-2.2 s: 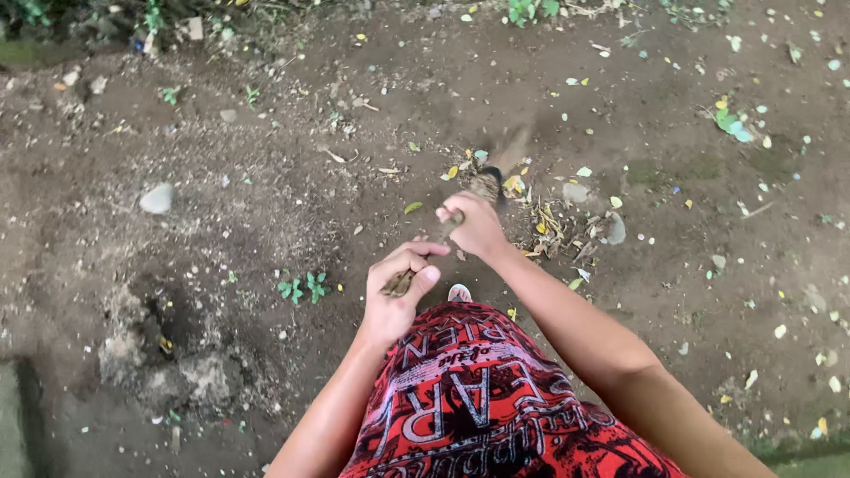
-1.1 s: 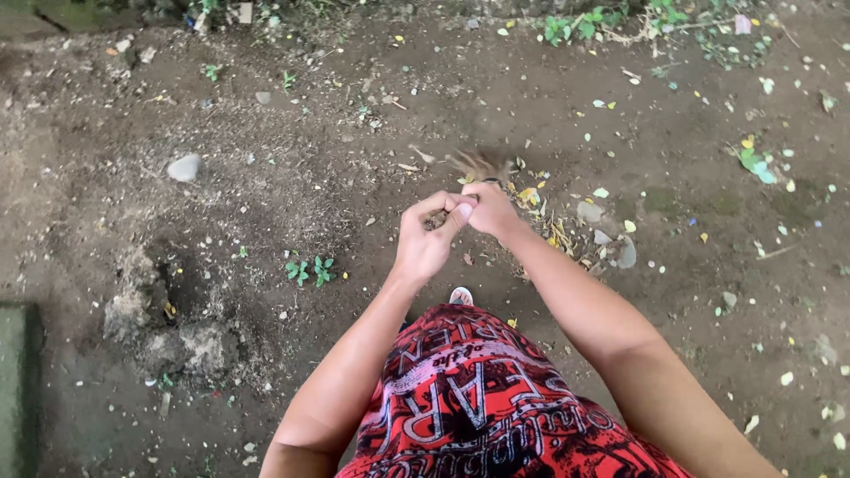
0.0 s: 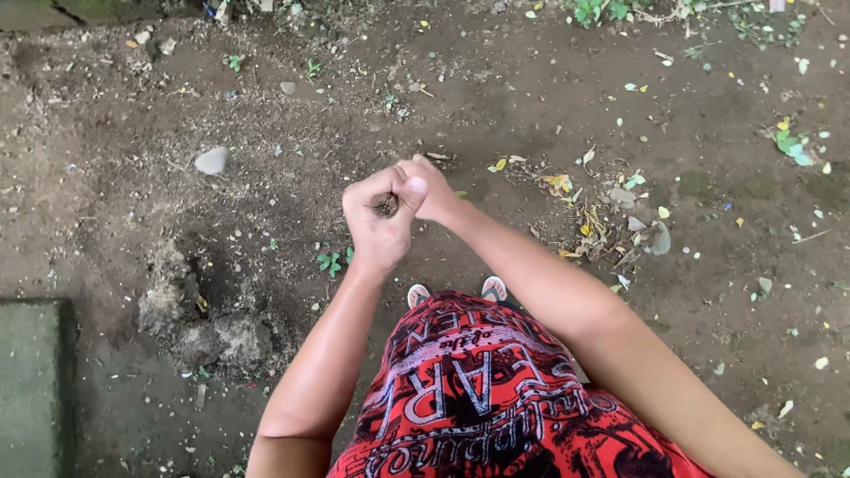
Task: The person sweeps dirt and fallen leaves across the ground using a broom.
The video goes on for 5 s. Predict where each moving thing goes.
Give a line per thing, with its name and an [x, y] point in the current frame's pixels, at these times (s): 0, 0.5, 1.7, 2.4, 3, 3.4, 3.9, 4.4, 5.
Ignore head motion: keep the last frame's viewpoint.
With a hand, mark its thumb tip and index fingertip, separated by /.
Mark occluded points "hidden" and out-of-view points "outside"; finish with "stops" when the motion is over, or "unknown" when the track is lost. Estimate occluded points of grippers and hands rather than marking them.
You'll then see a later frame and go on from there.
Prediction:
stick broom with wooden handle: [396, 199] [435, 212] [415, 227] [447, 227] [593, 258] [536, 287] [471, 330] [520, 350] [435, 421]
left hand: [421, 179]/[398, 206] [430, 213]/[413, 245] [412, 287]/[397, 314] [412, 264]/[402, 288] [529, 285]/[517, 307] [543, 372]/[526, 395] [506, 405]/[486, 424] [465, 423]/[455, 436] outside
right hand: [388, 198]/[391, 184] [421, 225]/[425, 232] [386, 232]/[410, 233] [425, 234]/[439, 237] [555, 265]/[547, 256] [492, 278]/[513, 281] [438, 326]/[459, 322] [493, 327]/[509, 333] [405, 387]/[432, 389]

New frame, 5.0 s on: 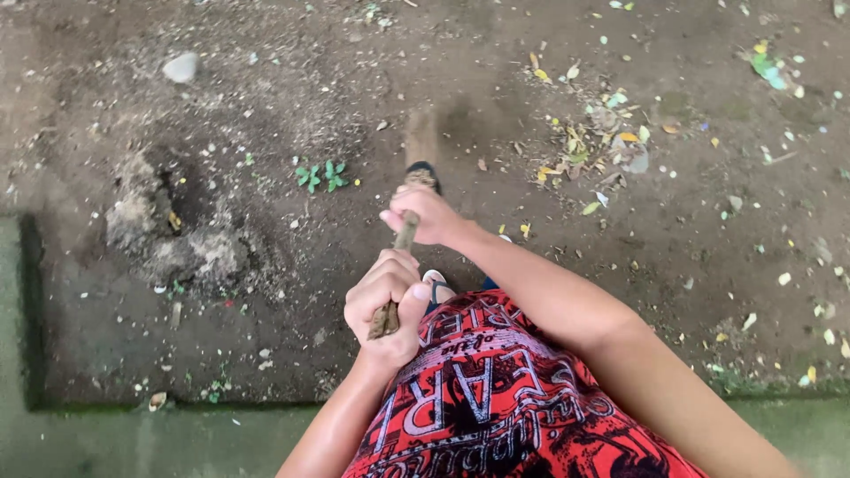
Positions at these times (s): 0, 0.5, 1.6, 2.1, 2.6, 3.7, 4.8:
stick broom with wooden handle: [412, 215] [392, 246] [654, 274] [612, 260] [637, 256] [612, 193] [599, 93]
left hand: [426, 282]/[407, 304] [431, 285]/[415, 310] [655, 340]/[629, 353] [707, 341]/[677, 357] [704, 332]/[682, 337] [690, 269]/[667, 279] [599, 113]/[569, 130]
right hand: [383, 219]/[410, 222] [367, 262]/[393, 255] [583, 259]/[608, 267] [548, 252]/[574, 250] [583, 252]/[602, 252] [556, 195]/[578, 196] [548, 110]/[573, 118]

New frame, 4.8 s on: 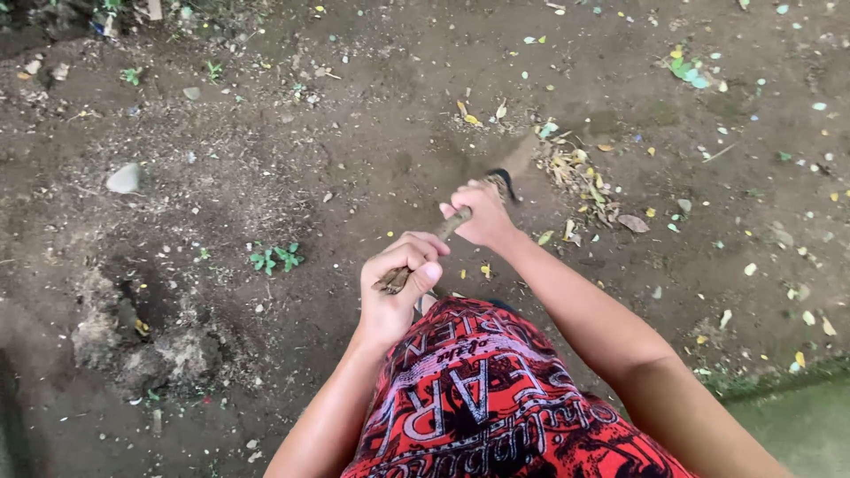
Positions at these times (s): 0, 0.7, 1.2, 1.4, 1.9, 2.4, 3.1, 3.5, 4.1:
stick broom with wooden handle: [467, 210] [441, 139] [551, 134] [573, 128] [497, 73] outside outside outside outside
left hand: [441, 268]/[421, 283] [466, 164]/[451, 175] [524, 139]/[511, 152] [535, 131]/[523, 145] [506, 89]/[488, 107] outside/[341, 5] outside outside outside
right hand: [443, 209]/[467, 213] [417, 157]/[436, 157] [523, 157]/[530, 155] [542, 153]/[548, 153] [463, 99]/[487, 104] [355, 39]/[378, 42] outside outside outside

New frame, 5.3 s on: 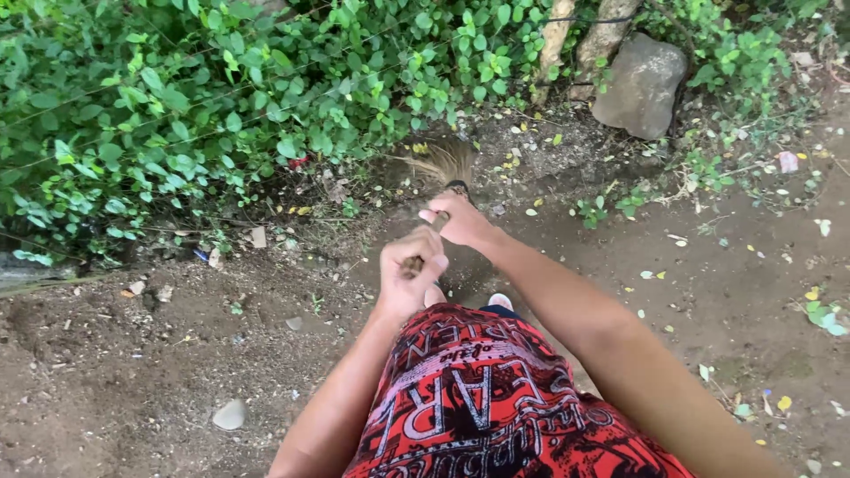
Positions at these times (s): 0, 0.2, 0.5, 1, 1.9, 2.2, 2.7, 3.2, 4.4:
stick broom with wooden handle: [445, 210] [490, 224] [537, 251] [500, 228] [555, 240] [581, 258] [536, 231] [535, 208] [591, 259]
left hand: [444, 260]/[431, 272] [495, 282]/[473, 290] [556, 324]/[526, 331] [550, 299]/[526, 310] [546, 282]/[519, 291] [581, 314]/[549, 325] [582, 312]/[546, 322] [563, 276]/[550, 277] [646, 361]/[625, 368]
right hand: [421, 214]/[439, 217] [461, 227]/[482, 232] [494, 244]/[519, 250] [456, 228]/[480, 231] [517, 238]/[535, 246] [537, 248]/[552, 256] [489, 223]/[511, 231] [500, 209]/[519, 214] [537, 242]/[559, 249]

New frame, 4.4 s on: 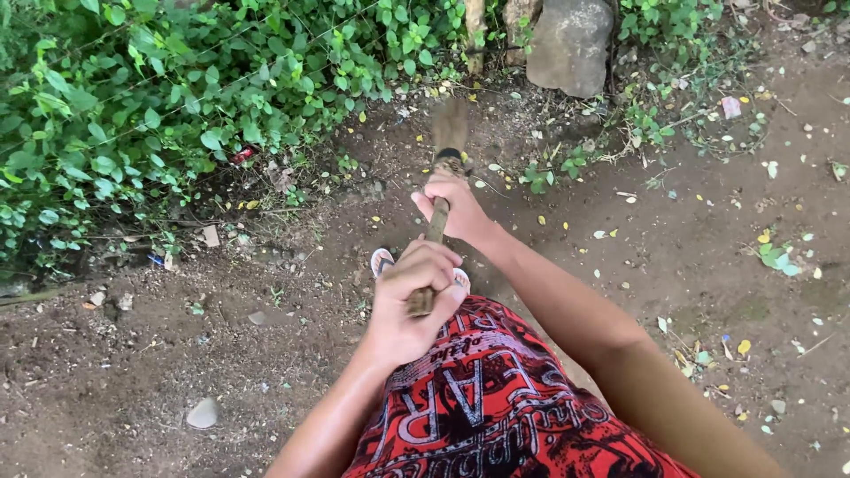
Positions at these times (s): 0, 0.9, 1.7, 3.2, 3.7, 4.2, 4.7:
stick broom with wooden handle: [441, 204] [471, 191] [477, 275] [441, 299] [410, 359] [357, 353] [472, 350]
left hand: [462, 290]/[438, 298] [472, 258]/[456, 257] [449, 359]/[425, 363] [418, 377]/[402, 381] [368, 464]/[348, 471] [378, 459]/[357, 470] [475, 450]/[456, 454]
right hand: [414, 198]/[437, 203] [450, 192]/[466, 198] [457, 253]/[474, 265] [423, 283]/[447, 292] [400, 328]/[420, 338] [344, 329]/[367, 331] [449, 328]/[468, 333]

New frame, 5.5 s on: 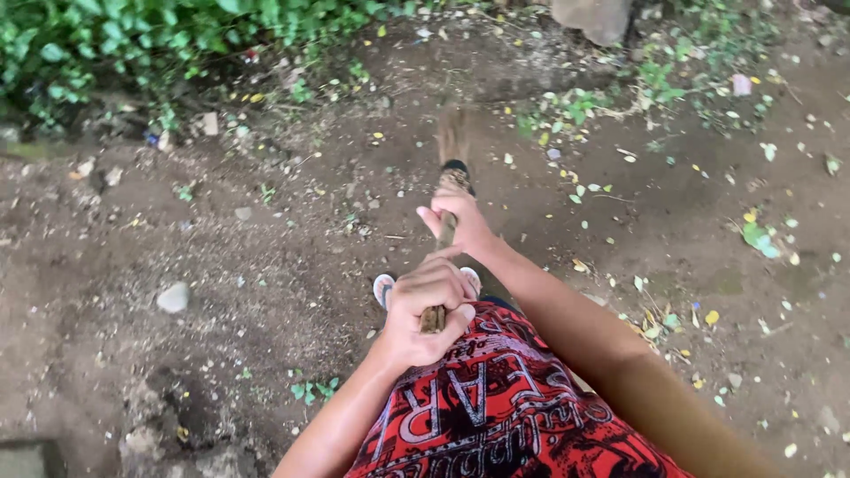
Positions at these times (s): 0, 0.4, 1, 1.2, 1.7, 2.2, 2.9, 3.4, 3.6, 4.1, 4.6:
stick broom with wooden handle: [449, 218] [336, 211] [396, 218] [443, 227] [536, 251] [484, 211] [535, 213] [476, 143] [479, 132] [570, 166] [660, 202]
left hand: [469, 306]/[447, 314] [367, 272]/[345, 281] [392, 281]/[372, 286] [435, 292]/[414, 295] [511, 309]/[485, 310] [520, 287]/[497, 293] [481, 228]/[463, 240] [499, 203]/[462, 213] [512, 199]/[479, 198] [575, 211]/[561, 212] [648, 221]/[626, 231]
right hand: [419, 212]/[447, 218] [324, 216]/[343, 216] [382, 223]/[403, 224] [423, 229]/[443, 232] [506, 242]/[523, 250] [451, 211]/[473, 214] [512, 226]/[517, 223] [439, 152]/[467, 160] [444, 143]/[471, 149] [530, 178]/[550, 184] [606, 213]/[613, 211]

